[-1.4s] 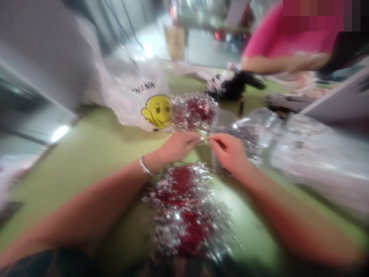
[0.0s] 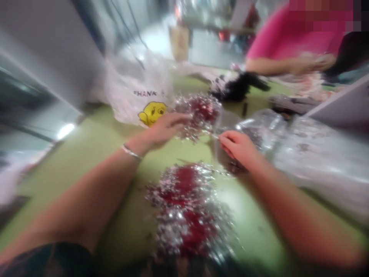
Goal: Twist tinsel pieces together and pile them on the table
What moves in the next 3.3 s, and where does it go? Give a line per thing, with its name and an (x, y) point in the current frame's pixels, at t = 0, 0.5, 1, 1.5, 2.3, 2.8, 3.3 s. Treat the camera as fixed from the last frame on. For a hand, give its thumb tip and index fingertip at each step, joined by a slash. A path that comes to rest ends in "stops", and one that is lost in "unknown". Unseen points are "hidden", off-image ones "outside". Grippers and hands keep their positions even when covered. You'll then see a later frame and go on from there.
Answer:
red and silver tinsel piece: hidden hidden hidden (196, 135) (208, 143) (209, 148) (207, 145)
left hand: (185, 126)/(191, 122) (194, 136)/(192, 136) (195, 131)/(193, 136) (197, 133)/(198, 137) (206, 143)/(204, 149) (208, 149)/(201, 157) (205, 145)/(202, 151)
right hand: (220, 138)/(221, 145) (220, 145)/(223, 155) (226, 141)/(225, 145) (224, 144)/(222, 146) (218, 146)/(212, 147) (215, 146)/(216, 150) (213, 146)/(214, 150)

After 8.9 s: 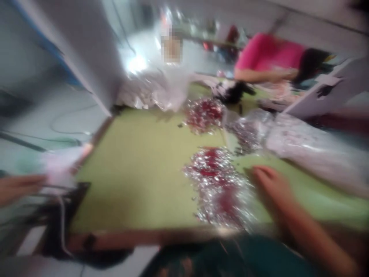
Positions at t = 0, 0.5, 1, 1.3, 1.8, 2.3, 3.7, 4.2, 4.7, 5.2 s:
red and silver tinsel piece: hidden hidden hidden hidden hidden (224, 133) (215, 142) (215, 142) (215, 142) hidden
right hand: (258, 171)/(254, 170) (238, 148)/(234, 148) unknown

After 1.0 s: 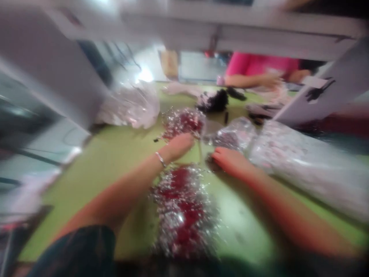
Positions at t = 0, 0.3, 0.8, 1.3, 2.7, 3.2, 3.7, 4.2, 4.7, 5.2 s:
red and silver tinsel piece: hidden hidden hidden (198, 148) (185, 160) (185, 160) (185, 160) hidden hidden hidden
red and silver tinsel piece: hidden hidden hidden hidden hidden hidden hidden (191, 145) (199, 150) (203, 147)
left hand: (193, 145)/(192, 148) (181, 146)/(187, 149) (189, 141)/(187, 143) (194, 148)/(198, 148) (179, 142)/(167, 143) (186, 149)/(187, 151) (181, 133)/(183, 136) (193, 144)/(192, 149) (197, 151)/(195, 155) (197, 150)/(197, 155)

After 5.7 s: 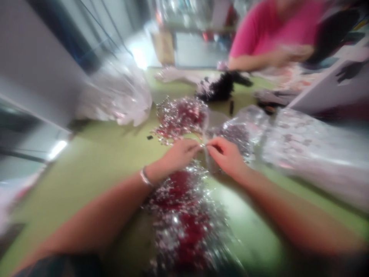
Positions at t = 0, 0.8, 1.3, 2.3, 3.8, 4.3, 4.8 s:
red and silver tinsel piece: (203, 146) (203, 155) (191, 160) (181, 159) (181, 159) (181, 159) hidden
red and silver tinsel piece: hidden hidden hidden hidden hidden (174, 123) (203, 142)
left hand: (200, 148)/(197, 157) (199, 155)/(196, 163) (197, 141)/(197, 147) (173, 120)/(174, 119) (191, 148)/(189, 151) (173, 115)/(174, 120) (199, 144)/(200, 149)
right hand: (209, 147)/(207, 150) (207, 156)/(208, 161) (204, 158)/(205, 164) (214, 143)/(211, 144) (215, 144)/(213, 147) (213, 145)/(212, 147) (211, 144)/(206, 144)

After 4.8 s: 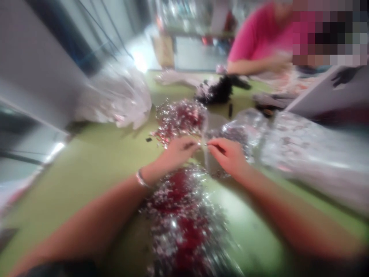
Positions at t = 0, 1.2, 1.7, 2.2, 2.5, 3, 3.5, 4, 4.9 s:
red and silver tinsel piece: hidden hidden hidden hidden hidden (187, 137) (202, 144) (202, 148) (186, 163)
left hand: (198, 146)/(199, 152) (188, 143)/(185, 145) (175, 138)/(172, 140) (177, 139)/(177, 145) (185, 140)/(178, 144) (184, 140)/(184, 142) (199, 145)/(202, 150) (199, 147)/(199, 156) (180, 137)/(176, 143)
right hand: (210, 146)/(205, 146) (219, 174)/(216, 171) (216, 147)/(215, 149) (213, 149)/(211, 150) (212, 150)/(210, 151) (212, 147)/(207, 148) (207, 149)/(202, 148) (208, 149)/(202, 151) (203, 159)/(205, 170)

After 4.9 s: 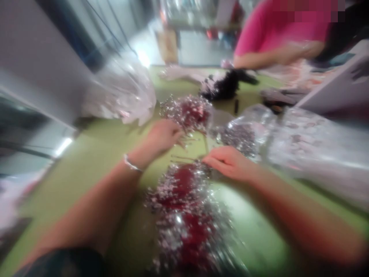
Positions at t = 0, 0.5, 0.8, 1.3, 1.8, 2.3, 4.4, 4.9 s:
red and silver tinsel piece: hidden hidden hidden (203, 142) (206, 137) (210, 140) (183, 155) hidden
red and silver tinsel piece: hidden hidden hidden hidden hidden hidden (176, 120) (201, 135)
left hand: (184, 133)/(181, 140) (183, 139)/(183, 145) (185, 140)/(185, 144) (197, 139)/(197, 142) (204, 137)/(205, 146) (205, 144)/(205, 152) (176, 117)/(178, 116) (198, 135)/(198, 139)
right hand: (208, 156)/(210, 167) (221, 149)/(224, 153) (218, 149)/(220, 152) (216, 143)/(214, 144) (220, 139)/(217, 141) (216, 143)/(214, 145) (217, 145)/(214, 144) (214, 141)/(211, 142)

